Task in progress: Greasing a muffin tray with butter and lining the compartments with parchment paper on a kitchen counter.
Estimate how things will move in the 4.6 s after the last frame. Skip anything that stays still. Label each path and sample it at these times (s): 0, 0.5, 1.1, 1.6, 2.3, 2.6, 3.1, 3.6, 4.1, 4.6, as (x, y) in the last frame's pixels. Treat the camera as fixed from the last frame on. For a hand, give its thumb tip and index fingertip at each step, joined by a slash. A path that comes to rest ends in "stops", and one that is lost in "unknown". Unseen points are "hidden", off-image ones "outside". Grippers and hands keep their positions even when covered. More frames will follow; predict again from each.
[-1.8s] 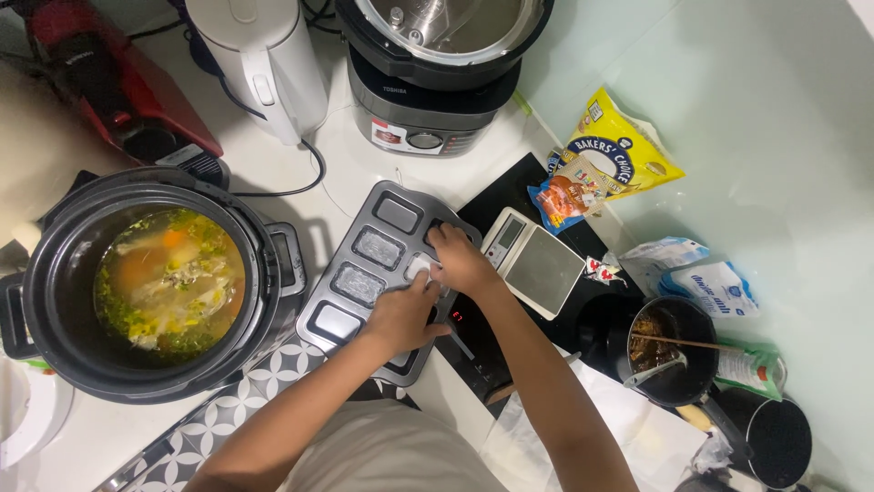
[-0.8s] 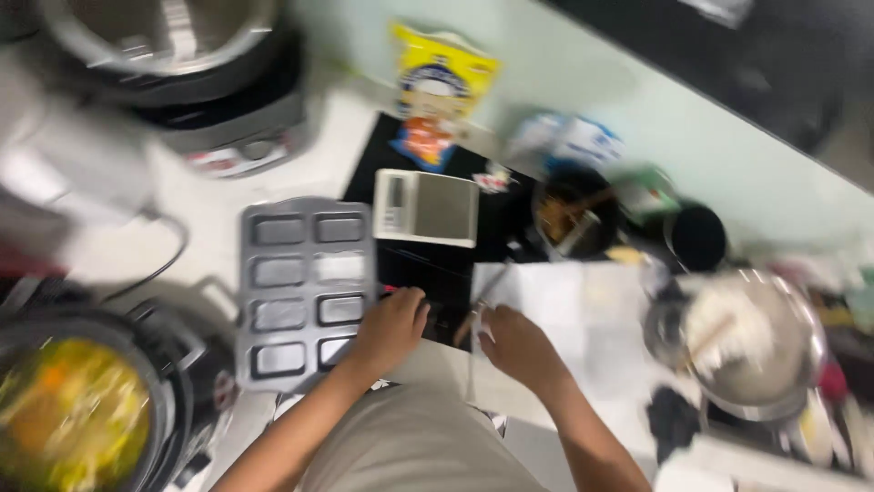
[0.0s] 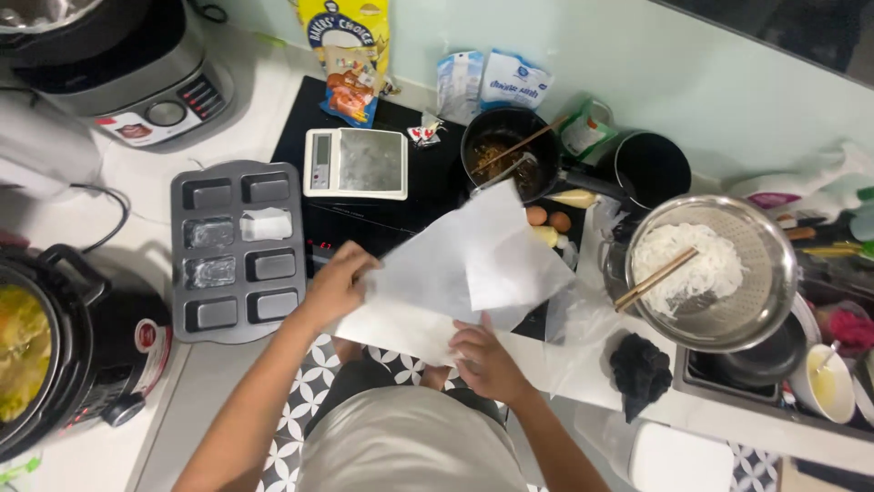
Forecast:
wooden-handled knife: (378, 258) (402, 323) (407, 336) (377, 249) (372, 250) (375, 250) (405, 253) (416, 254) (366, 247) (351, 247)
large parchment sheet: (457, 280) (468, 256) (445, 253) (454, 220) (446, 224) (446, 224) (443, 226) (446, 224) (431, 224) (451, 250)
handwritten paper note: (508, 271) (508, 271) (508, 271) (508, 271) (508, 271) (508, 271) (508, 271) (508, 271) (494, 274) (516, 322)
left hand: (358, 283)/(372, 267) (381, 337)/(393, 316) (368, 339)/(398, 310) (386, 279)/(383, 284) (382, 276)/(368, 284) (383, 275)/(369, 283) (381, 284)/(374, 266) (431, 291)/(391, 273) (368, 289)/(335, 274) (348, 278)/(336, 278)
right hand: (459, 359)/(455, 353) (512, 331)/(508, 328) (505, 333)/(496, 320) (500, 290)/(504, 287) (495, 282)/(509, 285) (495, 281)/(507, 282) (487, 292)/(482, 275) (441, 296)/(483, 277) (501, 294)/(512, 271) (438, 316)/(448, 287)

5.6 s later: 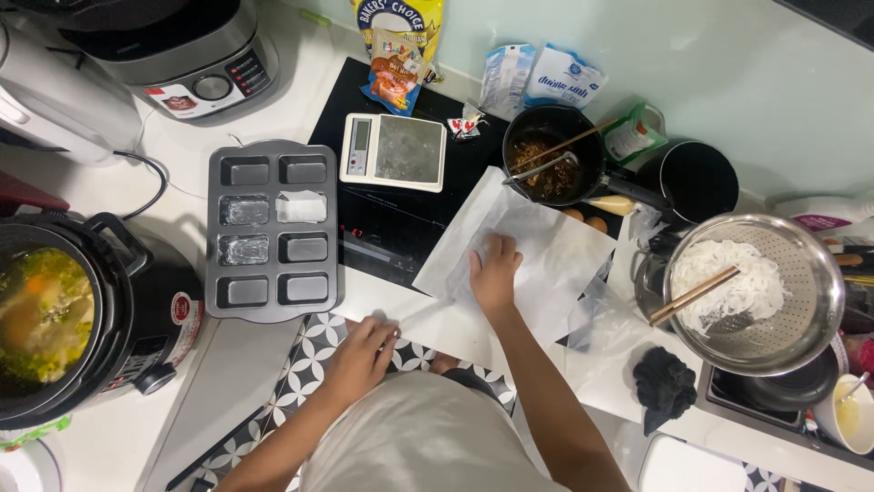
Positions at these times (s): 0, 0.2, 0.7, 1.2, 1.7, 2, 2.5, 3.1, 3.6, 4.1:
wooden-handled knife: (400, 323) (408, 307) (404, 299) (405, 287) (433, 236) (444, 189) (434, 199) stops
large parchment sheet: (519, 267) (511, 274) (507, 274) (508, 273) (515, 273) (507, 278) (532, 275) (549, 274) stops
left hand: (395, 345)/(397, 331) (404, 321)/(402, 305) (402, 320)/(402, 303) (396, 310)/(400, 295) (424, 254)/(429, 240) (435, 217)/(437, 211) (461, 271)/(458, 262) (427, 291)/(446, 265) (451, 282)/(443, 286) (452, 283)/(437, 281)
right hand: (470, 257)/(485, 238) (469, 244)/(486, 229) (435, 265)/(468, 230) (425, 270)/(469, 230) (426, 278)/(465, 232) (427, 299)/(456, 247) (504, 276)/(502, 248) (465, 266)/(458, 252) (476, 275)/(462, 245) (472, 280)/(456, 264)

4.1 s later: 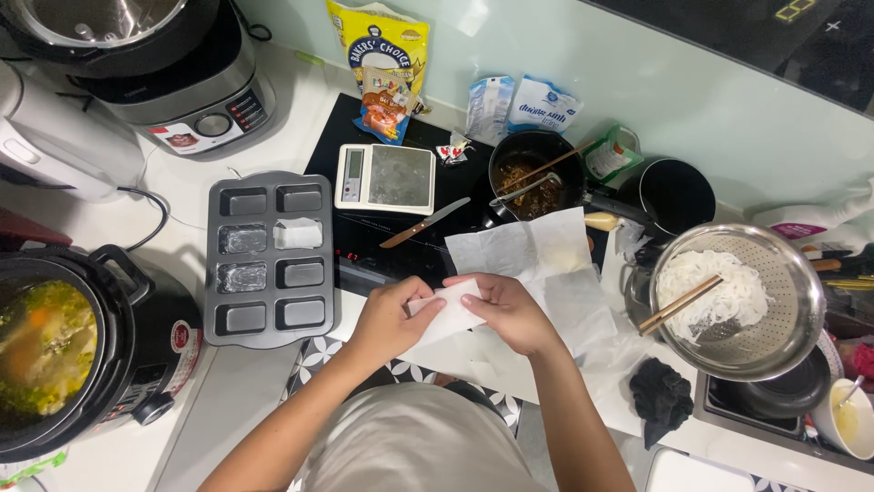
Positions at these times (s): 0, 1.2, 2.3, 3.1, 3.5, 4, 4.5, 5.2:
grey muffin tray: (269, 258) (269, 258) (269, 258) (370, 269) (384, 270) stops
wooden-handled knife: (426, 223) (447, 288) (475, 289) (487, 270) stops
parchment strip: (448, 310) (523, 242) (541, 299) (465, 299) (409, 324) (402, 300) stops
small white parchment liner: (298, 234) (298, 234) (298, 234) (365, 234) (377, 241) stops
left hand: (442, 303)/(429, 301) (438, 315)/(442, 325) (448, 298)/(440, 292) (360, 318)/(358, 324) (371, 315)/(371, 318) (389, 292)/(381, 290) (376, 306)/(389, 294) (372, 307)/(381, 302)
right hand: (461, 299)/(446, 285) (553, 264)/(550, 251) (581, 307)/(578, 292) (488, 284)/(495, 276) (441, 300)/(447, 291) (414, 305)/(428, 300) (418, 308)/(409, 290) (407, 326)/(409, 308)

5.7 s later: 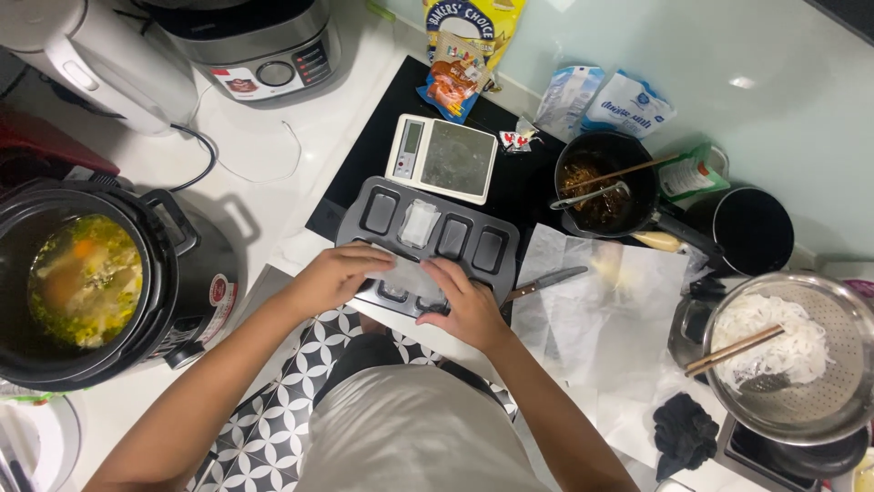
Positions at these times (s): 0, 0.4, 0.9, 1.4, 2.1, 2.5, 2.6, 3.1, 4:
parchment strip: (407, 277) (389, 281) (394, 278) (393, 276) (391, 278) (444, 305) (437, 290) (401, 270) (393, 282)
left hand: (365, 281)/(390, 270) (353, 286)/(379, 275) (365, 283)/(377, 272) (365, 284)/(375, 278) (366, 288)/(384, 277) (426, 306)/(425, 275) (421, 298)/(422, 283) (373, 284)/(369, 267) (378, 308)/(380, 301)
right hand: (418, 324)/(422, 271) (417, 299)/(406, 293) (403, 312)/(402, 296) (392, 314)/(404, 288) (390, 315)/(401, 285) (453, 231)/(447, 232) (460, 225)/(452, 225) (442, 250)/(435, 249) (390, 255)/(397, 250)

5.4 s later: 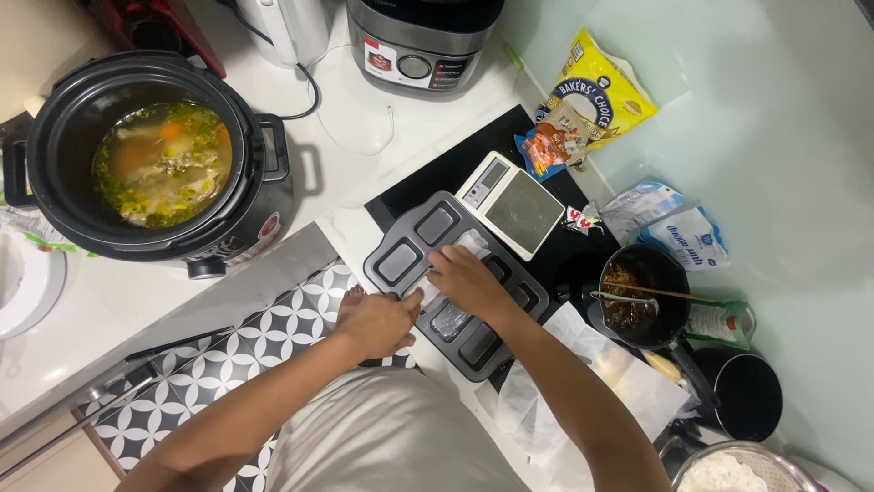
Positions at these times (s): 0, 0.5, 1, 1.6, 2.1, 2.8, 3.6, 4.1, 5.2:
wooden-handled knife: (581, 347) (581, 347) (581, 347) (581, 347) (581, 347) (595, 371) (578, 337) stops
large parchment sheet: (601, 396) (601, 396) (601, 396) (601, 396) (601, 396) (655, 437) outside outside (344, 484)
left hand: (407, 345)/(408, 309) (404, 346)/(409, 304) (401, 345)/(415, 311) (394, 341)/(417, 307) (393, 332)/(408, 303) (552, 370)/(556, 362) (526, 441)/(557, 442) (544, 461)/(540, 459) (334, 416)/(353, 390)
right hand: (444, 282)/(441, 280) (432, 318)/(433, 300) (438, 306)/(447, 293) (432, 303)/(446, 292) (427, 305)/(444, 292) (525, 421)/(555, 423) outside outside (379, 430)/(389, 402)

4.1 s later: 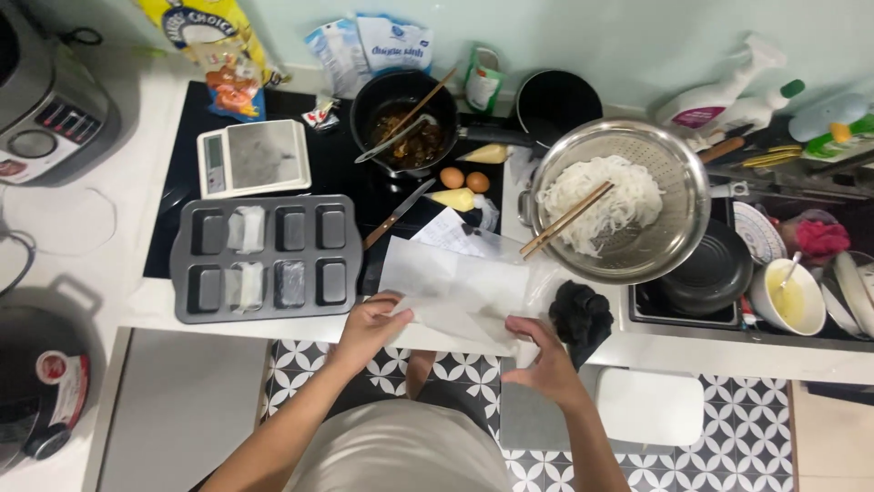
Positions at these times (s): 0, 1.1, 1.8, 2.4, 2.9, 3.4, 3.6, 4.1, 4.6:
large parchment sheet: (455, 294) (207, 449) outside (165, 471) (145, 395) hidden hidden hidden hidden
grey kitchen drawer: hidden (314, 406) (314, 406) (281, 346) (309, 373) (302, 384) (307, 379) (289, 378) hidden
left hand: (408, 314)/(409, 316) (175, 457)/(188, 424) outside/(136, 478) (159, 489)/(161, 478) (162, 413)/(148, 401) (223, 338)/(209, 320) (229, 359)/(225, 346) (216, 370)/(217, 363) (368, 404)/(376, 391)
right hand: (504, 371)/(513, 324) (232, 429)/(234, 402) (174, 482)/(171, 443) (267, 388)/(248, 369) (299, 400)/(286, 401) (290, 446)/(278, 444) (292, 451)/(285, 445) (297, 434)/(286, 419) (573, 331)/(603, 311)

